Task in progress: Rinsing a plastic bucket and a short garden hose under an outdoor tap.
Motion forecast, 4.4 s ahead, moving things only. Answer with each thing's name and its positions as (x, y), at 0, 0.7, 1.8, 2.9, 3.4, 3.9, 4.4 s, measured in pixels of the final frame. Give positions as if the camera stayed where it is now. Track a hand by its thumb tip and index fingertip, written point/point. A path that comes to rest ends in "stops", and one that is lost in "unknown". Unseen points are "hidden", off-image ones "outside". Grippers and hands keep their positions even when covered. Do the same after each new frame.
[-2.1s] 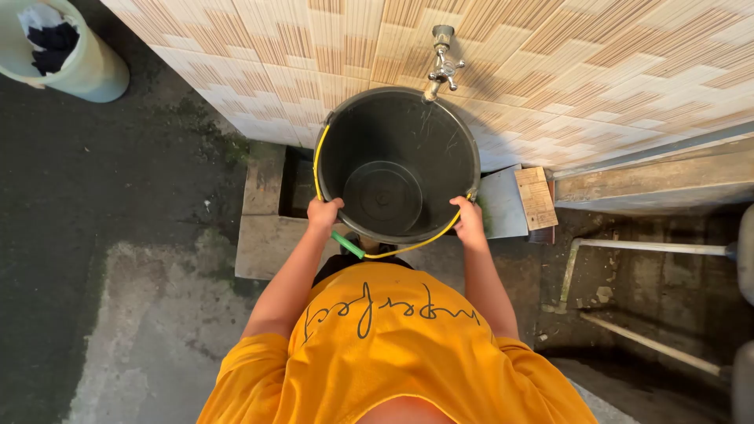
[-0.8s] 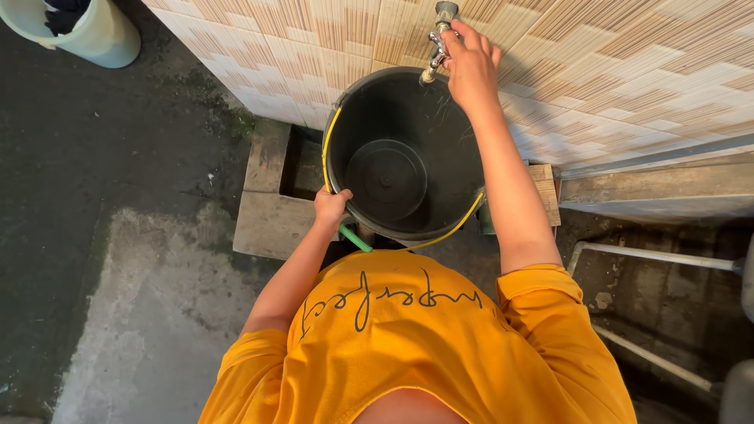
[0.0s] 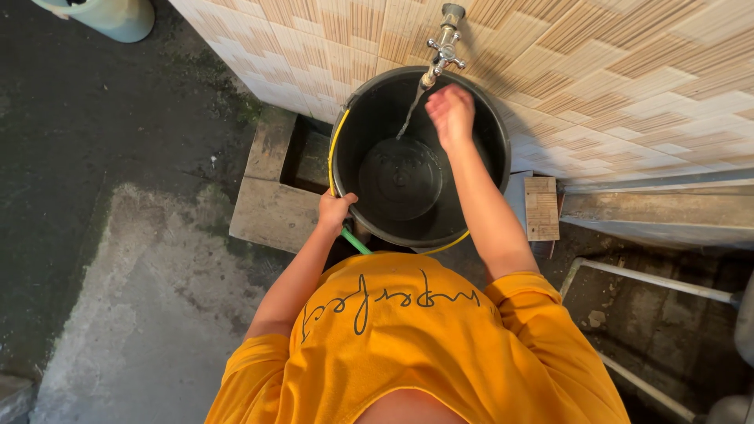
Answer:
black plastic bucket with yellow and green handle: (421, 158) (416, 162) (406, 154) (397, 138) (395, 139) (406, 147) (409, 143)
left hand: (355, 196)/(351, 191) (352, 204)/(349, 199) (347, 199)/(342, 195) (337, 188)/(333, 183) (337, 188)/(334, 179) (342, 190)/(339, 183) (345, 175)/(342, 171)
right hand: (445, 89)/(444, 86) (421, 92)/(416, 85) (427, 91)/(421, 90) (424, 109)/(417, 104) (424, 104)/(418, 102) (412, 87)/(408, 83) (417, 123)/(418, 114)

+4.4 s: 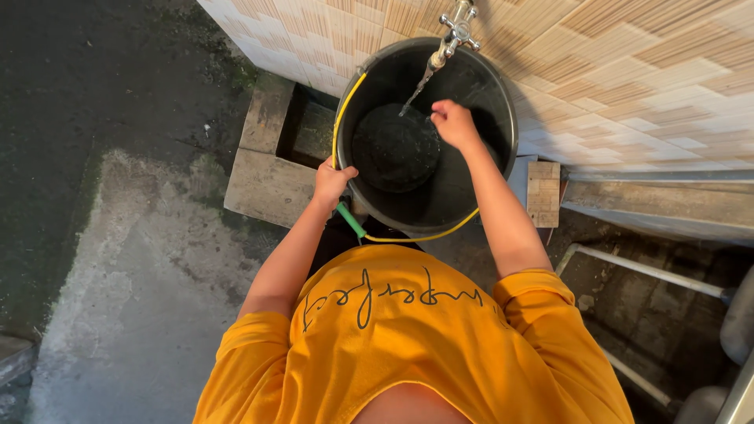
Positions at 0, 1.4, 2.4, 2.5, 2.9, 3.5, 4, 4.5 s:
black plastic bucket with yellow and green handle: (424, 137) (429, 123) (402, 99) (403, 98) (417, 101) (417, 109) (393, 109) (371, 122)
left hand: (356, 170)/(352, 165) (383, 123)/(377, 120) (382, 102)/(371, 101) (377, 98)/(370, 94) (382, 67)/(366, 59) (414, 121)/(415, 154) (399, 109)/(393, 109) (398, 114)/(391, 114)
right hand: (432, 114)/(433, 103) (365, 92)/(378, 90) (425, 60)/(429, 68) (442, 58)/(443, 66) (463, 49)/(457, 50) (457, 63)/(458, 62) (462, 78)/(465, 87) (446, 97)/(439, 102)

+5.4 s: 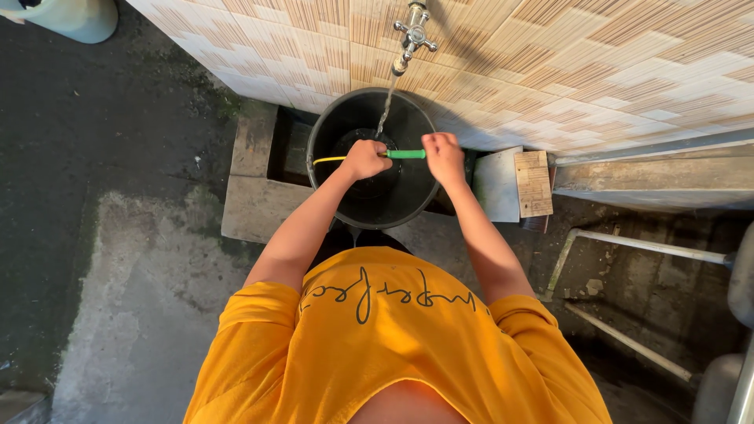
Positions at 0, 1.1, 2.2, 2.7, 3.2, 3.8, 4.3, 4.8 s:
black plastic bucket with yellow and green handle: (376, 158) (364, 208) (348, 197) (351, 190) (356, 181) (354, 189) (358, 182) (359, 181)
left hand: (388, 164)/(382, 161) (371, 205)/(367, 201) (353, 186)/(348, 181) (354, 177)/(349, 173) (355, 177)/(350, 172) (356, 176)/(353, 171) (356, 172)/(354, 167) (356, 170)/(355, 165)
right hand: (427, 137)/(432, 137) (383, 210)/(394, 208) (363, 192)/(375, 193) (363, 185)/(375, 186) stops

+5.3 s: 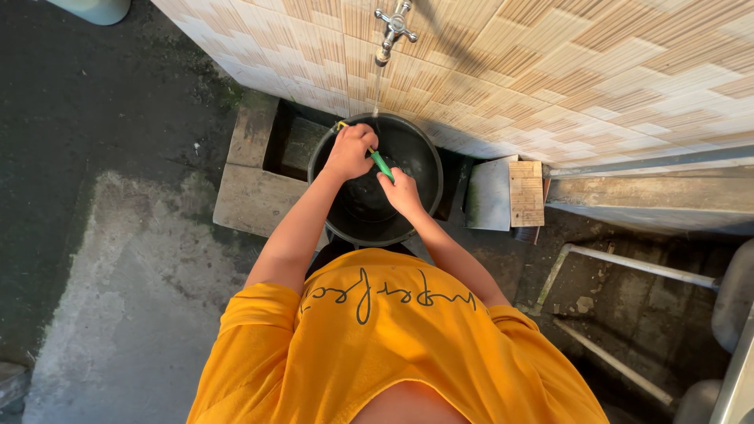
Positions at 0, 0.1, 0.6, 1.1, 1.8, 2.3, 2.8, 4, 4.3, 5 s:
black plastic bucket with yellow and green handle: (375, 179) (377, 180) (375, 178) (374, 168) (375, 159) (376, 163) (374, 167) (373, 166) stops
left hand: (371, 160)/(373, 150) (367, 154)/(369, 136) (379, 144)/(383, 143) (392, 157)/(390, 150) (390, 159)/(391, 152) (389, 158)/(390, 152) (385, 160)/(385, 155) (383, 150)/(382, 148) (382, 152)/(379, 151) (382, 157)/(380, 152)
right hand: (378, 174)/(389, 181) (377, 175)/(389, 181) (379, 169)/(386, 173) (381, 168)/(383, 167) (378, 168)/(376, 170) (377, 169)/(376, 173) (373, 172)/(372, 174) (379, 168)/(375, 169) (379, 170)/(375, 171) (403, 166)/(404, 167)

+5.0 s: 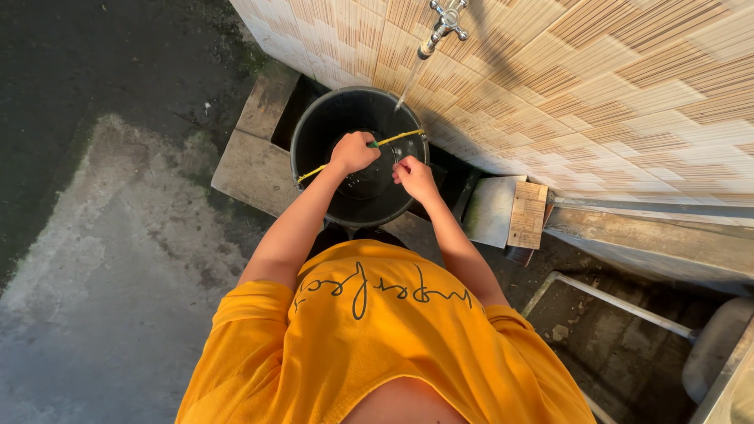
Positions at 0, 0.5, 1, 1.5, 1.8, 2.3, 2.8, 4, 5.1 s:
black plastic bucket with yellow and green handle: (359, 157) (359, 166) (366, 161) stops
left hand: (375, 152)/(374, 146) (376, 157)/(375, 151) (381, 162)/(382, 155) (380, 166)/(381, 159) (379, 167)/(382, 161) (382, 169)/(383, 165) (380, 176)/(378, 170) (378, 149)/(381, 135) (379, 148)/(382, 136)
right hand: (395, 165)/(396, 166) (400, 160)/(407, 155) (399, 158)/(404, 150) (399, 162)/(405, 157) (399, 165)/(405, 162) (401, 168)/(405, 165) (380, 176)/(388, 172) stops

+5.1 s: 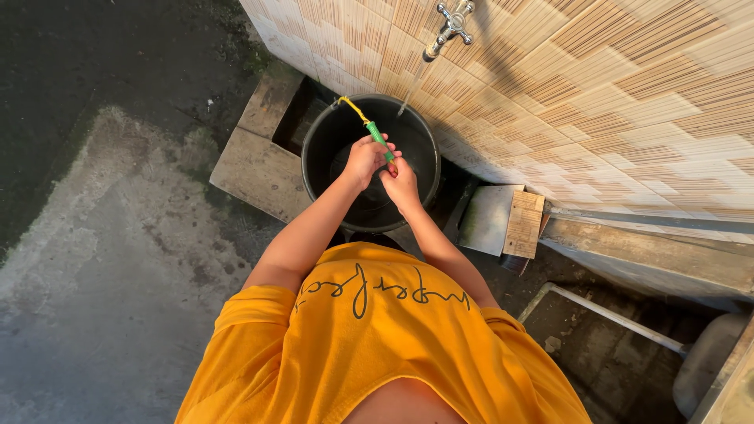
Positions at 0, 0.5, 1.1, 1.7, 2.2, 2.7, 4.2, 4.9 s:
left hand: (383, 147)/(386, 136) (383, 143)/(387, 133) (383, 150)/(388, 140) (382, 155)/(388, 146) (378, 152)/(383, 144) (374, 154)/(379, 148) (384, 151)/(384, 156) (388, 154)/(387, 157)
right hand: (382, 172)/(388, 169) (376, 173)/(383, 171) (371, 178)/(379, 177) (368, 184)/(376, 181) (366, 182)/(374, 179) (363, 186)/(371, 182) (359, 186)/(362, 182) (359, 184)/(358, 177)

